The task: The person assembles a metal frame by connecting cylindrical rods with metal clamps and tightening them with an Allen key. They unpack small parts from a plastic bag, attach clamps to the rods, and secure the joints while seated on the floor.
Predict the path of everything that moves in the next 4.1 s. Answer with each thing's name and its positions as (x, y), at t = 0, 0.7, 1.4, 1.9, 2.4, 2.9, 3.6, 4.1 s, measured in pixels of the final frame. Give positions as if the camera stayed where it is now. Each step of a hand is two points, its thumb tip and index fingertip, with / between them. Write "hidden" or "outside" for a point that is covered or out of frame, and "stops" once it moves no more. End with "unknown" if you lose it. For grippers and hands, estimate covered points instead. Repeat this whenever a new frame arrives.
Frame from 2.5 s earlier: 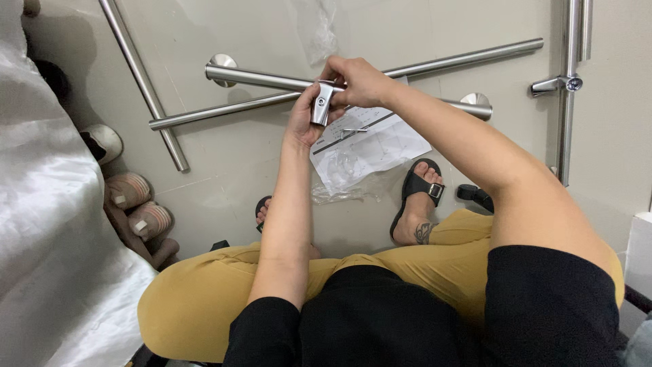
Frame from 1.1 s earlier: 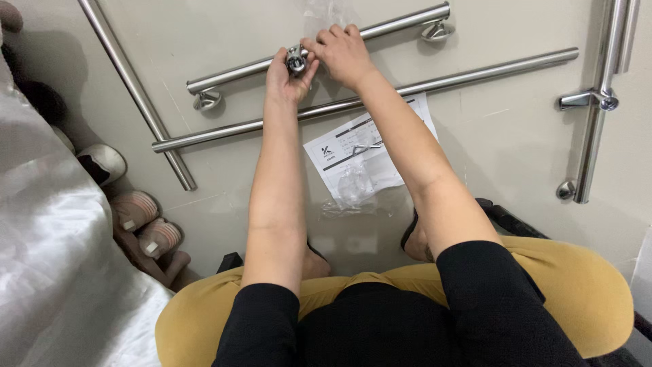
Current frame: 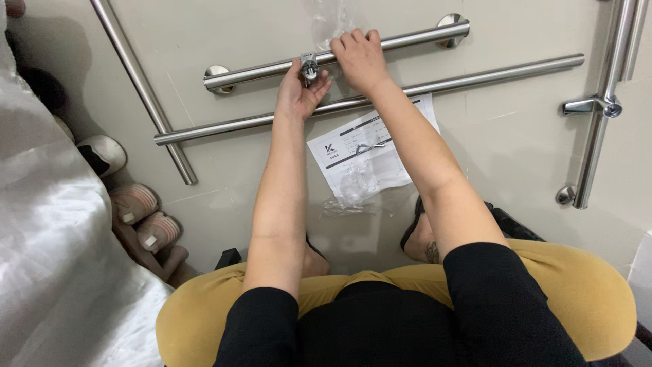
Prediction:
steel bar with two round feet and chrome clamp: (336, 56) (336, 55) (335, 54) (335, 53) (332, 51) (335, 54) (335, 47) (410, 114)
left hand: (295, 58)/(312, 64) (308, 77)/(318, 73) (309, 83)/(311, 69) (309, 87)/(314, 71) (295, 88)/(285, 67) (321, 85)/(322, 46) (340, 72)/(336, 43) (388, 129)/(413, 110)
right hand: (346, 59)/(337, 46) (333, 76)/(320, 54) (331, 82)/(329, 72) (322, 83)/(326, 71) (342, 70)/(340, 67) (342, 62)/(338, 56) (357, 48)/(352, 26) (425, 134)/(403, 83)

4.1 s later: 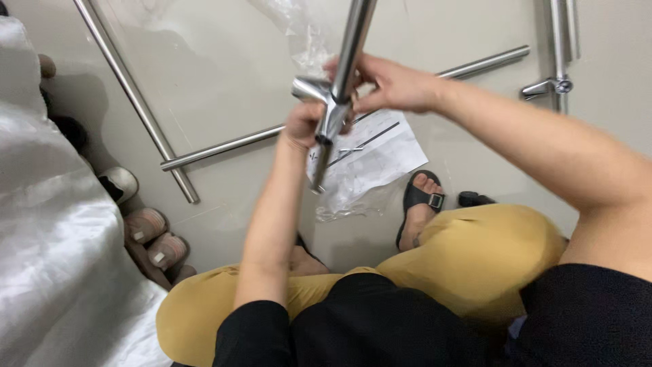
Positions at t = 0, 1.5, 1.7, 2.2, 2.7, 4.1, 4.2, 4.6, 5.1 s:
steel bar with two round feet and chrome clamp: (339, 97) (409, 126) (410, 134) (400, 153) (397, 152) (391, 140) (390, 140) (389, 142) (373, 162)
left hand: (321, 111)/(347, 95) (395, 145)/(393, 153) (377, 150)/(362, 124) (390, 166)/(393, 143) (385, 155)/(385, 143) (372, 136)/(376, 127) (369, 137)/(375, 128) (367, 136)/(376, 127) (353, 140)/(371, 143)
right hand: (354, 111)/(327, 70) (421, 126)/(409, 115) (414, 135)/(402, 123) (405, 151)/(387, 141) (400, 157)/(387, 145) (411, 140)/(415, 126) (420, 129)/(419, 105) (407, 122)/(404, 114) (394, 164)/(389, 147)

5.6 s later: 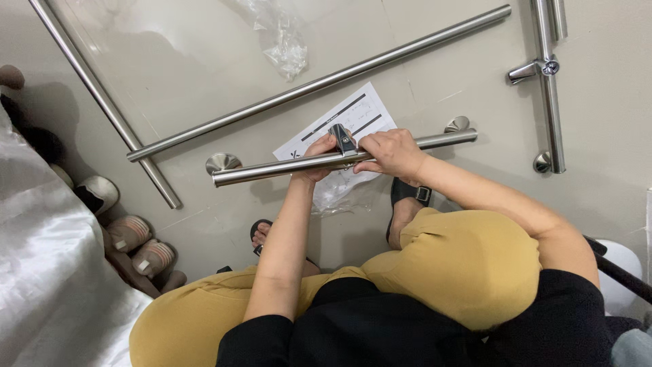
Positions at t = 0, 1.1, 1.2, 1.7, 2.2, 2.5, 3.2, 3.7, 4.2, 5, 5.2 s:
steel bar with two round feet and chrome clamp: (346, 157) (363, 169) (366, 167) (359, 165) (351, 174) (347, 158) (332, 111) (326, 117) (333, 120) (331, 117) (328, 115)
left hand: (333, 135)/(347, 137) (338, 155)/(351, 152) (340, 153)/(352, 154) (335, 148)/(348, 147) (346, 141)/(358, 151) (335, 134)/(343, 144) (350, 121)/(330, 96) (342, 133)/(335, 107) (325, 105)/(341, 107) (333, 108)/(336, 109) (334, 110)/(334, 109)
right hand: (356, 171)/(366, 146) (356, 184)/(346, 133) (359, 186)/(346, 134) (385, 169)/(383, 150) (359, 151)/(351, 142) (358, 139)/(350, 131) (351, 106)/(357, 78) (358, 124)/(344, 101) (361, 123)/(351, 102) (355, 128)/(352, 109) (352, 128)/(351, 108)

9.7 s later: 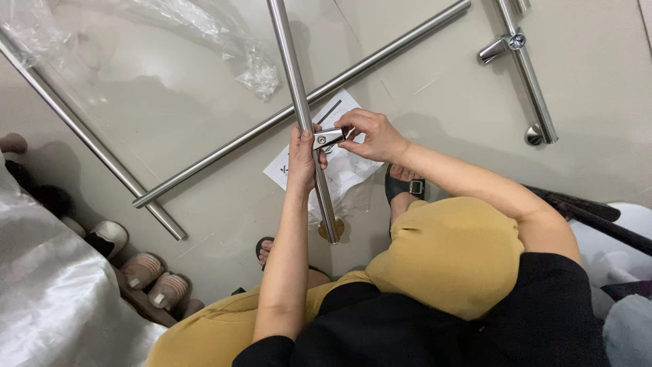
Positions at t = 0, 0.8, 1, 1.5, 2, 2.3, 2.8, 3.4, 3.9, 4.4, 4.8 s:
steel bar with two round feet and chrome clamp: (308, 135) (307, 136) (306, 137) (308, 141) (311, 142) (308, 141) (297, 137) (344, 121) (353, 115) (311, 110) (220, 151)
left hand: (306, 128)/(314, 130) (306, 129)/(312, 131) (306, 129)/(313, 131) (296, 136)/(317, 133) (295, 133)/(321, 131) (295, 133)/(317, 131) (285, 133)/(305, 132) (332, 114)/(353, 115) (340, 108)/(361, 110) (297, 103)/(320, 104) (204, 136)/(235, 140)
right hand: (342, 143)/(338, 125) (342, 145)/(336, 127) (341, 146)/(335, 126) (346, 151)/(337, 127) (343, 151)/(338, 135) (345, 154)/(336, 131) (527, 47)/(563, 26) (529, 42)/(553, 23) (517, 46)/(540, 31) (546, 63)/(582, 31) (420, 57)/(413, 54)

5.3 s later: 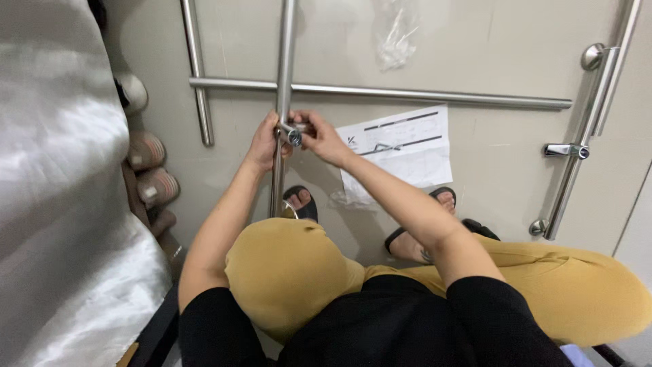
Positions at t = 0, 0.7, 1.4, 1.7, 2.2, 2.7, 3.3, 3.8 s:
steel bar with two round feet and chrome clamp: (282, 120) (276, 140) (277, 137) (280, 130) (277, 123) (285, 127) (284, 131) (290, 135)
long plain steel rod: (377, 93) (377, 93) (405, 54) (421, 20) (446, 2) stops
left hand: (273, 112)/(290, 118) (269, 141)/(282, 140) (270, 145)/(281, 145) (273, 145)/(284, 143) (273, 126)/(284, 125) (276, 138)/(281, 129) (288, 150)/(286, 130) (297, 154)/(289, 135)
right hand: (299, 137)/(295, 116) (295, 150)/(291, 143) (395, 57)/(388, 39) (401, 20)/(395, 7) (331, 109)/(316, 92) (300, 140)/(293, 126) (302, 144)/(291, 129) (305, 151)/(299, 141)

